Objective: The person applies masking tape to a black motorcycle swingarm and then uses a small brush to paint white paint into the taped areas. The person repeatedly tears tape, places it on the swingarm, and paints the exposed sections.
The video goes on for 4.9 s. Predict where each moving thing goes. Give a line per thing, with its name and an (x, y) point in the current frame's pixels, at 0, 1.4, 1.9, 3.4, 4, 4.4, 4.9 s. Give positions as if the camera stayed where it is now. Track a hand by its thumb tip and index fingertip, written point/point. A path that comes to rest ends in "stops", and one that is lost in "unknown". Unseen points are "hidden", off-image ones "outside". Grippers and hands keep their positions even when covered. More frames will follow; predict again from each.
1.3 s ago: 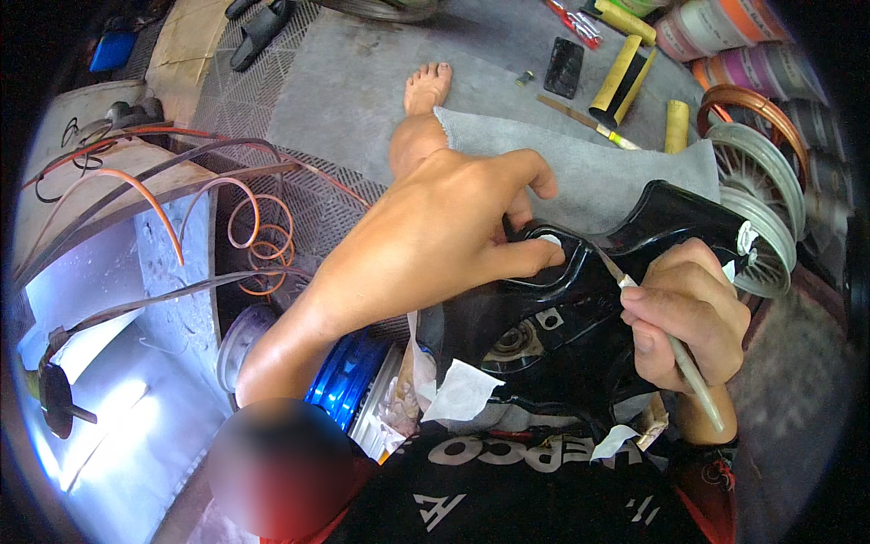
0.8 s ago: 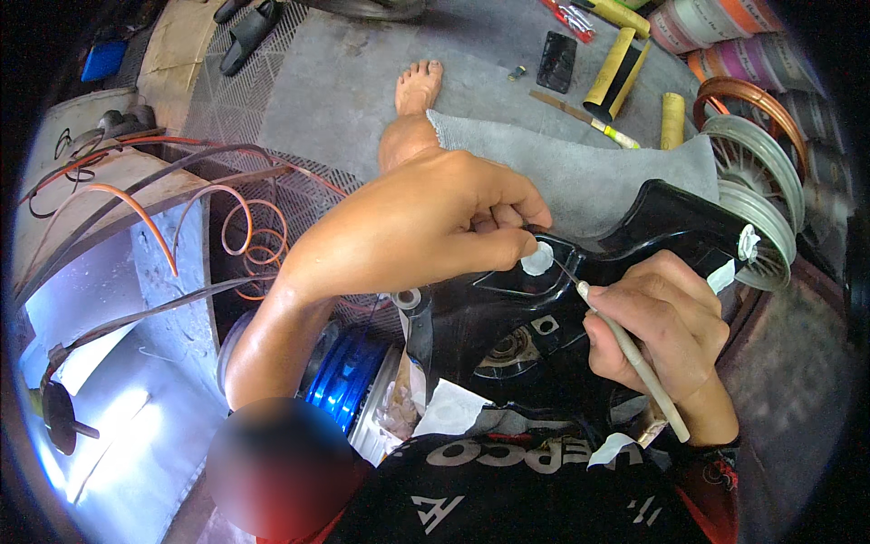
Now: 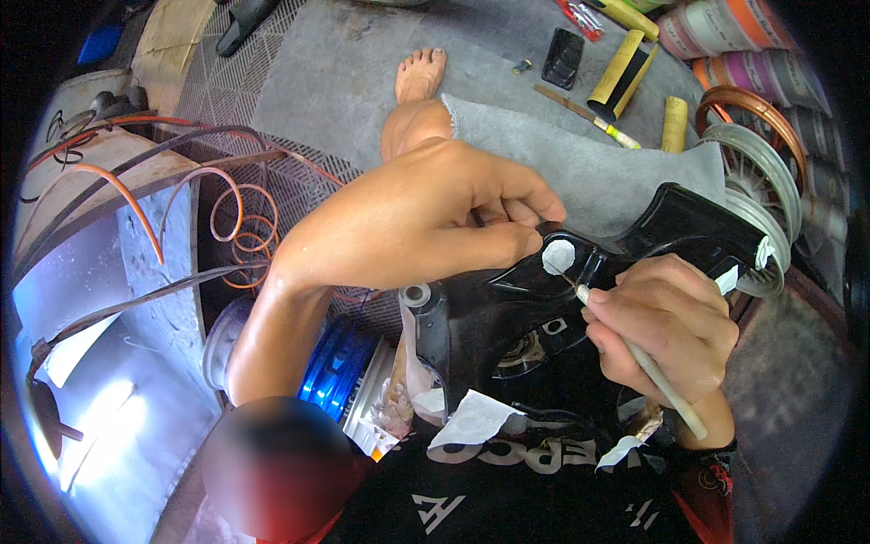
craft knife with pale handle: (636, 352) (655, 340) (652, 338) (654, 322) (667, 302) (670, 306) (676, 313)
left hand: (524, 245)/(546, 217) (520, 240)/(544, 216) (519, 245)/(550, 213) (522, 245)/(553, 214) (527, 242)/(555, 212) (534, 246)/(551, 214) (545, 249)/(547, 220)
right hand: (581, 317)/(594, 299) (604, 317)/(611, 294) (597, 318)/(605, 291) (595, 300)/(600, 280) (620, 267)/(615, 261) (619, 268)/(617, 264) (620, 277)/(625, 270)

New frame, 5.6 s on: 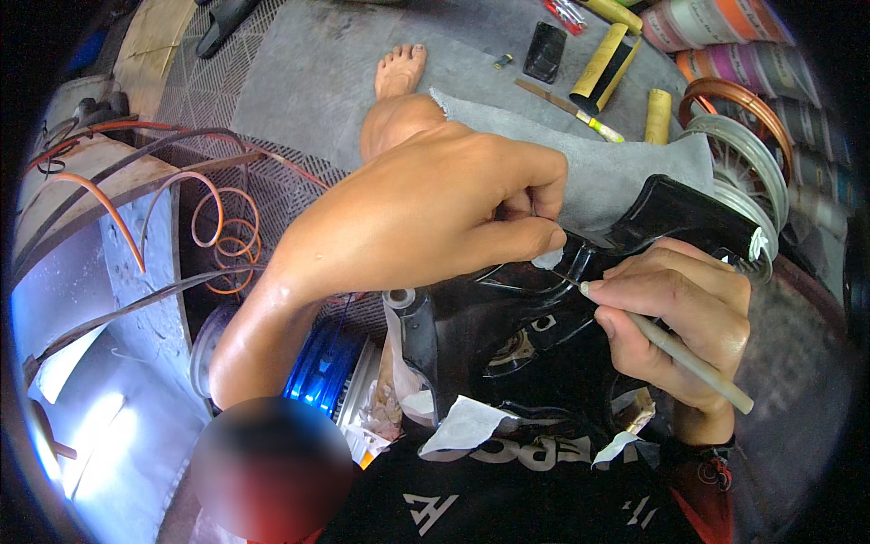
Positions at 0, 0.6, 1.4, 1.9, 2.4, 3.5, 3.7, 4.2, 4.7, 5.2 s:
craft knife with pale handle: (655, 335) (660, 325) (679, 266) (696, 281) (677, 287) (678, 245) (684, 240) (685, 233) (683, 240) (684, 243)
left hand: (546, 241)/(527, 218) (540, 248)/(527, 215) (531, 255)/(527, 214) (540, 250)/(537, 213) (531, 254)/(526, 219) (538, 250)/(529, 220) (544, 249)/(528, 221) (546, 243)/(525, 219) (546, 235)/(524, 221) (547, 235)/(524, 223)
right hand: (596, 313)/(604, 287) (598, 303)/(608, 283) (616, 261)/(615, 249) (630, 268)/(633, 255) (607, 282)/(611, 260) (610, 250)/(612, 234) stops

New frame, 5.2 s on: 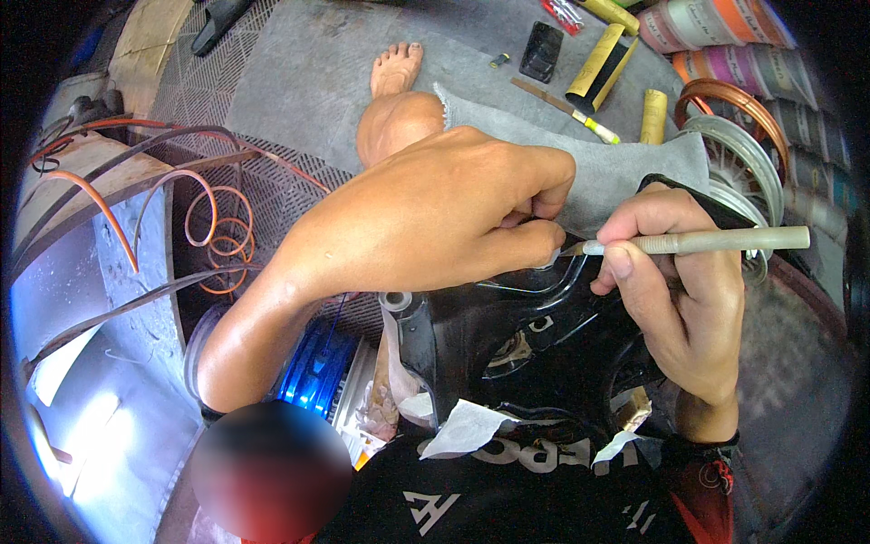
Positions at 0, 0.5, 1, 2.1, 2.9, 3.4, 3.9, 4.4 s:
craft knife with pale handle: (684, 242) (688, 256) (690, 260) (641, 346) (647, 343) (646, 340) (655, 334) (656, 334)
left hand: (546, 234)/(523, 222) (538, 231)/(522, 218) (537, 231)/(519, 218) (515, 252)/(537, 218) (523, 254)/(542, 217) (522, 252)/(541, 216) (513, 240)/(538, 204) (506, 236)/(531, 197)
right hand: (615, 249)/(608, 233) (616, 251)/(609, 231) (618, 251)/(607, 233) (594, 303)/(612, 293) (598, 300)/(610, 288) (596, 297)/(613, 289) stops

